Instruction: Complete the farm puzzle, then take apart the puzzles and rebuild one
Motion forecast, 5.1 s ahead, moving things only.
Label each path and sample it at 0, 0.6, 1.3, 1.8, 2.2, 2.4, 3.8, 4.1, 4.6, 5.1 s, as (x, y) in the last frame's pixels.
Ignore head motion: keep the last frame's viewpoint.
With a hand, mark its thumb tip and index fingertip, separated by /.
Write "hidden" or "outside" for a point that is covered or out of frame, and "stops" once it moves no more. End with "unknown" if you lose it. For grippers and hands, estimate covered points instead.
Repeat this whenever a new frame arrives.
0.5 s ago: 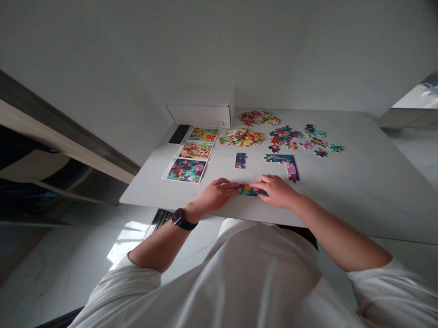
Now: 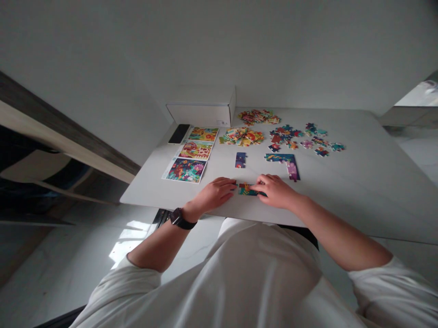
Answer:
left hand: (233, 192)/(239, 189) (230, 190)/(238, 182) (237, 193)/(240, 192) (239, 193)/(243, 193) (245, 191)/(248, 191) (241, 173)/(244, 169) (243, 155)/(244, 155) stops
right hand: (260, 194)/(250, 189) (259, 194)/(250, 190) (259, 194)/(251, 190) (261, 194)/(252, 190) (266, 193)/(258, 188) (282, 174)/(274, 166) (317, 152)/(311, 148) (341, 155)/(335, 149) (327, 157)/(322, 153) (321, 157)/(324, 153)

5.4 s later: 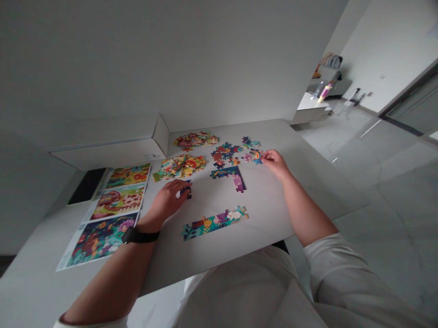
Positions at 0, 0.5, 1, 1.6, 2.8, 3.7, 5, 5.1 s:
turquoise patterned puzzle piece: hidden hidden hidden hidden (269, 154) (274, 159) (268, 165) (268, 166)
left hand: (188, 191)/(191, 187) (185, 189)/(189, 184) (180, 187)/(185, 182) (180, 188)/(185, 182) (187, 191)/(188, 187) stops
right hand: (260, 159)/(263, 156) (259, 158)/(259, 153) (257, 161)/(258, 155) (257, 163)/(257, 156) (270, 161)/(266, 155) (271, 165)/(275, 160) (266, 159)/(258, 154) (268, 159)/(261, 154)

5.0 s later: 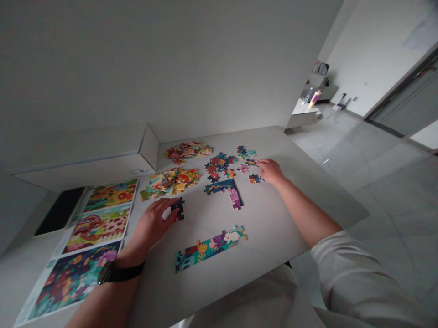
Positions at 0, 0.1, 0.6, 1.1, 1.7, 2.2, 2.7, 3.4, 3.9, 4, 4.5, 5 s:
green multicolored edge puzzle piece: (244, 154) (244, 154) (244, 154) (244, 154) (244, 154) (248, 157) (253, 157) (244, 200) (244, 208) (244, 214) stops
left hand: (177, 209)/(179, 202) (177, 209)/(178, 202) (176, 209)/(178, 201) (175, 209)/(177, 202) (176, 210)/(180, 202) (197, 197)/(203, 191) (200, 205)/(204, 197) (236, 236)/(235, 224) (233, 246)/(237, 233) (234, 246)/(237, 233) (243, 236)/(244, 219) (242, 235)/(242, 219)
right hand: (263, 170)/(254, 164) (265, 169)/(258, 163) (256, 168)/(252, 167) (252, 172)/(246, 170) (251, 159)/(248, 155) (249, 160)/(247, 155) (248, 158)/(251, 156) (242, 197)/(244, 191) (241, 205)/(244, 199) (240, 208)/(243, 203) (244, 207)/(242, 206) (243, 207)/(241, 207)

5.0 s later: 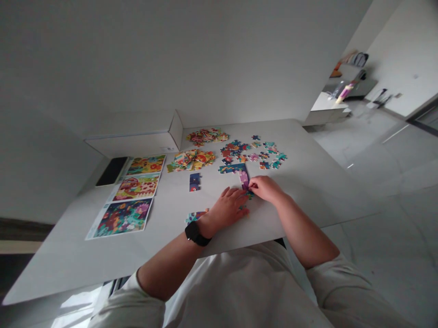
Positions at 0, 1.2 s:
left hand: (247, 210)/(249, 198) (212, 191)/(214, 184)

